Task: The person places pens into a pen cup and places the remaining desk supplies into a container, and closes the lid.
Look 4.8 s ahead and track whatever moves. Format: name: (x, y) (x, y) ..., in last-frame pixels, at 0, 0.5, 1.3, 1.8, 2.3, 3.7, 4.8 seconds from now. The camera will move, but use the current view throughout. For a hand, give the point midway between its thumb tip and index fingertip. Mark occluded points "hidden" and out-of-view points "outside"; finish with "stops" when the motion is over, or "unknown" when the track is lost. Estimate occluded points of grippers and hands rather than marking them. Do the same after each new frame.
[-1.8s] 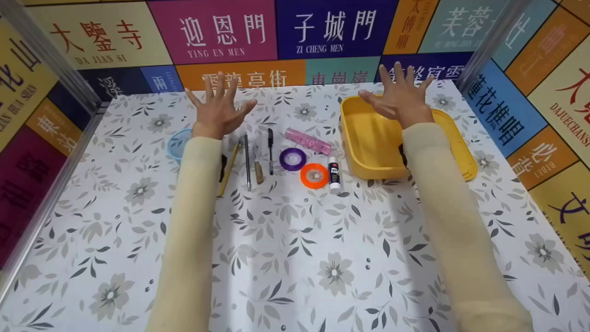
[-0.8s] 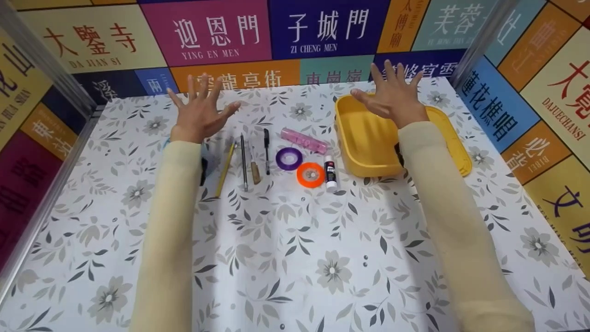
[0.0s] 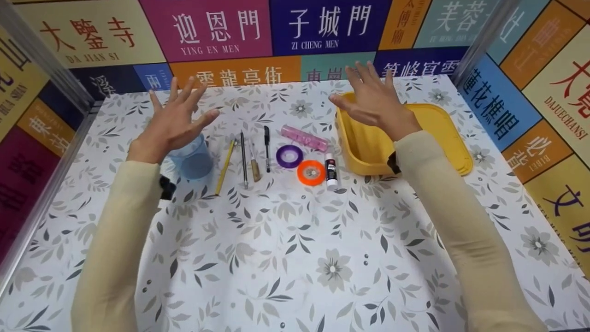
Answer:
black-capped pen: (267, 149) (267, 149) (267, 149) (267, 149) (267, 149) (261, 148) (265, 137)
left hand: (219, 94) (195, 106) (178, 133) (180, 140) (180, 142) (192, 146) (193, 144)
right hand: (344, 79) (315, 93) (286, 128) (278, 145) (274, 155) (277, 159) (280, 150)

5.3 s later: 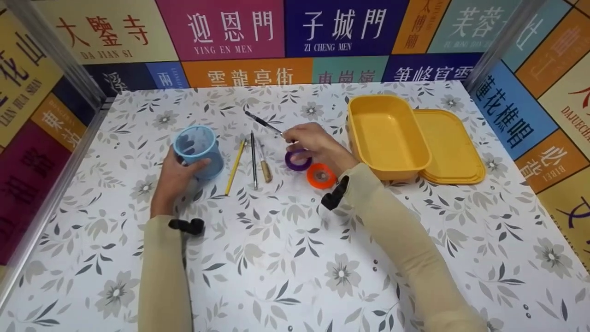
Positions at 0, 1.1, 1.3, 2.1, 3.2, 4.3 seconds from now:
black-capped pen: (267, 125) (252, 122) (246, 117) (214, 112) (204, 133) (211, 136)
right hand: (289, 134) (275, 101) (271, 93) (232, 84) (213, 109) (219, 115)

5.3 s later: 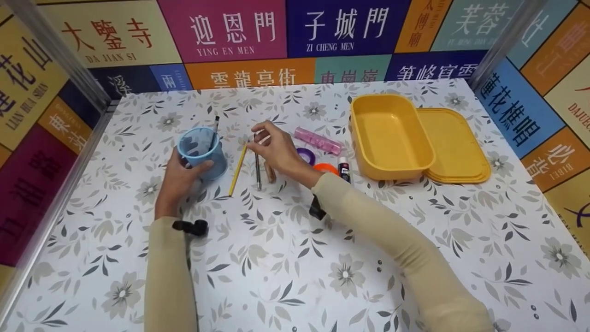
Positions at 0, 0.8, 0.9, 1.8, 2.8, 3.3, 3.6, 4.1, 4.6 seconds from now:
white pen with tan cap: (267, 164) (267, 159) (267, 160) (263, 162) (264, 159) (266, 145) (271, 134) (281, 129) (264, 121)
right hand: (255, 134) (272, 158) (273, 160) (278, 169) (280, 165) (282, 149) (291, 132) (291, 107) (268, 92)

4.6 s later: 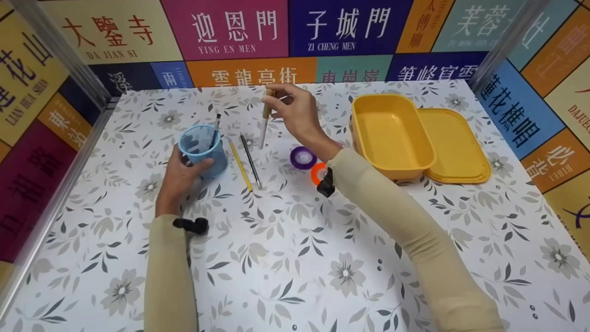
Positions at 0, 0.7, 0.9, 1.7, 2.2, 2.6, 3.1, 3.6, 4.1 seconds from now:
white pen with tan cap: (265, 119) (235, 107) (223, 109) (211, 129) (210, 136) stops
right hand: (270, 90) (246, 80) (235, 81) (220, 103) (218, 113) (219, 119) (218, 123) (227, 129) (248, 140)

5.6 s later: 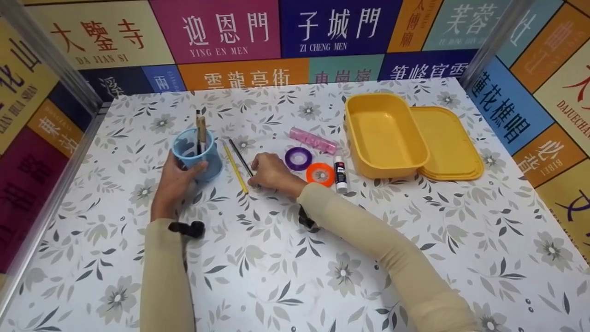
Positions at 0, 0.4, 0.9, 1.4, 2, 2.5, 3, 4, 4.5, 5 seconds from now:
dark pencil: (243, 161) (241, 162) (243, 160) (245, 158) (247, 136) (261, 140) (243, 120) (214, 111) (210, 133) (211, 136)
right hand: (258, 173) (265, 175) (268, 173) (270, 156) (279, 115) (274, 100) (256, 77) (231, 73) (224, 97) (223, 111)

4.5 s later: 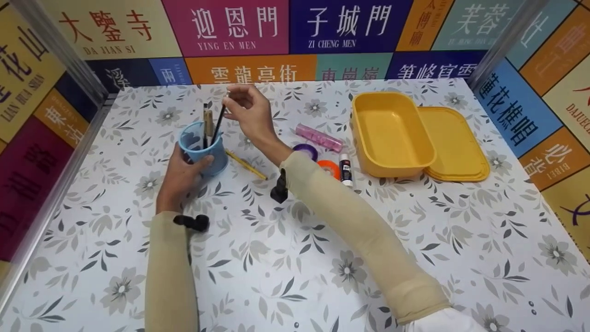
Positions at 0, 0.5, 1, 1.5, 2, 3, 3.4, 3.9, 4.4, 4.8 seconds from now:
yellow pencil: (245, 164) (245, 164) (245, 164) (245, 164) (245, 164) (245, 164) (245, 164) (248, 161) (250, 157) (256, 140)
right hand: (233, 91) (231, 105) (238, 109) (251, 129) (260, 142) (264, 169) (267, 170) (270, 166) (277, 160) (281, 130)

